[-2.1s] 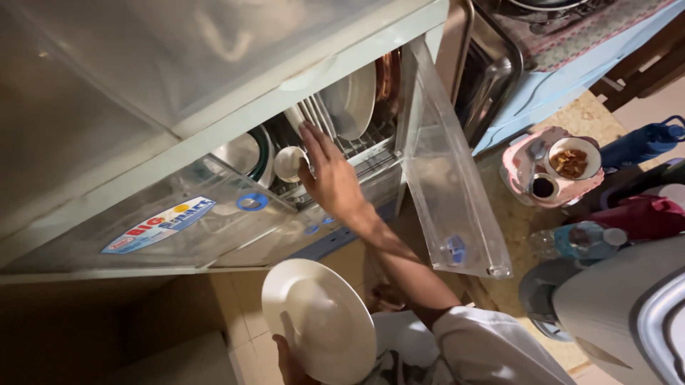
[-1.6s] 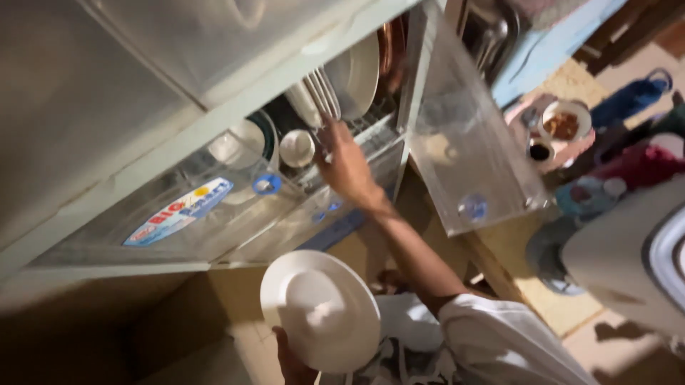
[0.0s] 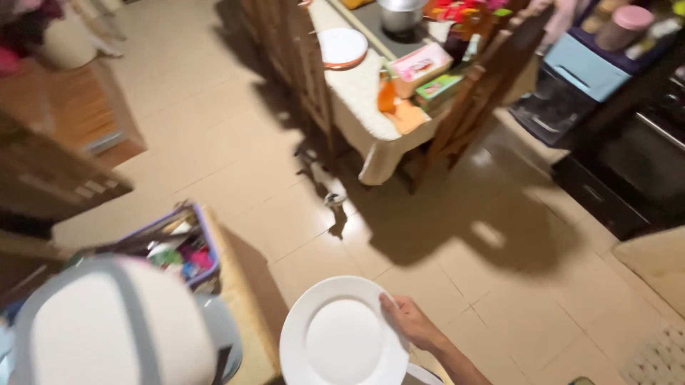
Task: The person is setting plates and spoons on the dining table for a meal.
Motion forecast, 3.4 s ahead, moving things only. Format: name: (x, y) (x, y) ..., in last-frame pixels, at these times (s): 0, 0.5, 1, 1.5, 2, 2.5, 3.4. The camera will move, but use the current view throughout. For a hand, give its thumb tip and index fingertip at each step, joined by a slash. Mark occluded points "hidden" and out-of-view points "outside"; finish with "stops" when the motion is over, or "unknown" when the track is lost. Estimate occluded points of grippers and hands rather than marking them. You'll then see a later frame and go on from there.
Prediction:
plain white dinner plate: (344, 335) (417, 229) (492, 134) (590, 42) outside outside (439, 1)
right hand: (381, 299)/(372, 318) (476, 205)/(455, 216) (554, 130)/(543, 134) (638, 60)/(625, 61) outside outside (460, 1)/(458, 4)

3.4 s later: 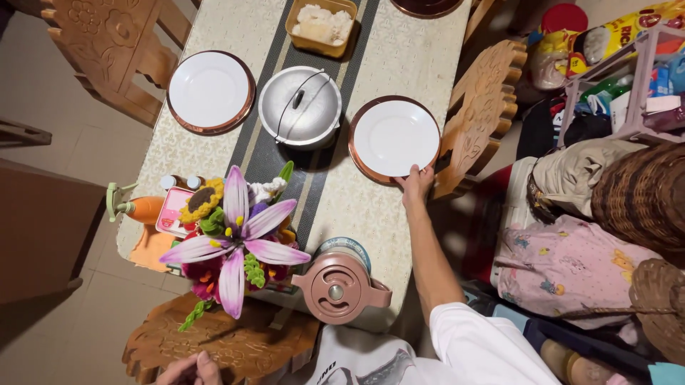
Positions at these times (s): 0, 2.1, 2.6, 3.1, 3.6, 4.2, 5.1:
left hand: (210, 355)/(197, 362) outside outside outside outside outside outside
right hand: (416, 164)/(421, 162) outside outside outside outside outside outside

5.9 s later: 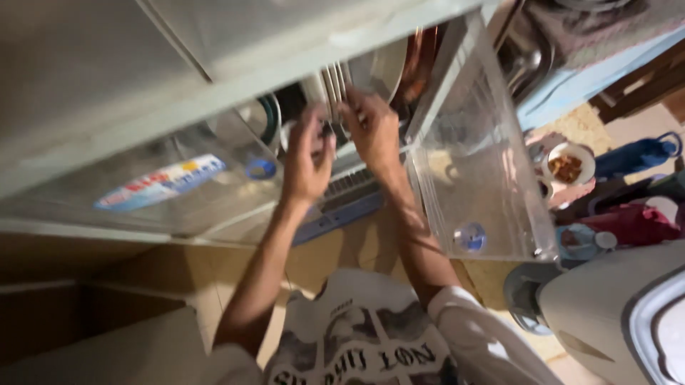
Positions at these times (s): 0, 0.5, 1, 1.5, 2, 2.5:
left hand: (333, 138)/(318, 108) (333, 185)/(325, 165) (300, 272)/(290, 258) (289, 282)/(280, 268) (308, 283)/(304, 265) (413, 296)/(430, 281)
right hand: (341, 106)/(348, 89) (345, 185)/(347, 177) (323, 148)/(323, 139) (340, 156)/(341, 153) (366, 197)/(368, 201) (371, 314)/(376, 313)

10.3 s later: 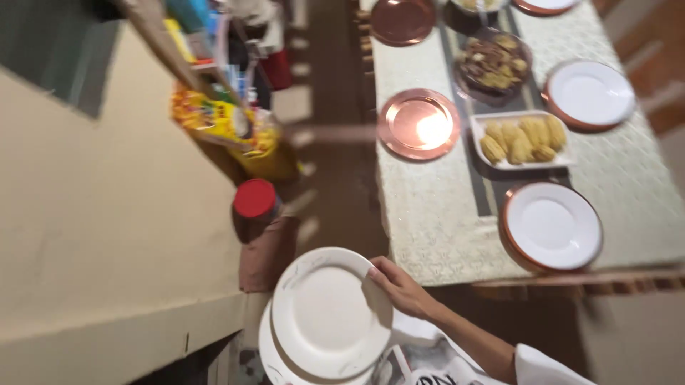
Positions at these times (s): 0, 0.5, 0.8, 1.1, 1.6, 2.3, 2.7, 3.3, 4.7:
white plate with gray rim markings: (332, 312) (331, 248) (362, 195) (463, 151) (431, 137) (426, 140) (424, 140) (424, 142) (422, 132)
white plate with gray rim markings: hidden hidden hidden (311, 170) (309, 175) (311, 165) (311, 161) (306, 154) (302, 41)
right hand: (372, 271)/(365, 272) (383, 228)/(375, 228) (421, 186)/(415, 182) (488, 165)/(493, 163) (461, 150)/(459, 150) (444, 149)/(457, 151) (442, 149)/(462, 148) (438, 150)/(466, 146) (437, 92)/(436, 97)

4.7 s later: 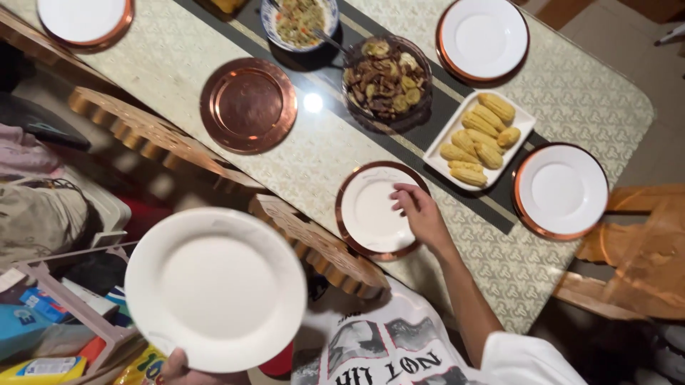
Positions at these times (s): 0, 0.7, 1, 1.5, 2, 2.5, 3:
white plate with gray rim markings: (215, 290) (255, 28) (259, 67) (260, 102) (257, 102) (281, 116) hidden
left hand: (203, 350)/(180, 342) (94, 264)/(105, 239) (81, 258)/(85, 242) (59, 179)/(66, 167) (42, 146)/(50, 135) outside outside
right hand: (401, 196)/(395, 191) (306, 57)/(304, 41) (291, 82)/(294, 74) (288, 111)/(290, 110) (275, 109)/(293, 102) (288, 120)/(306, 118) outside

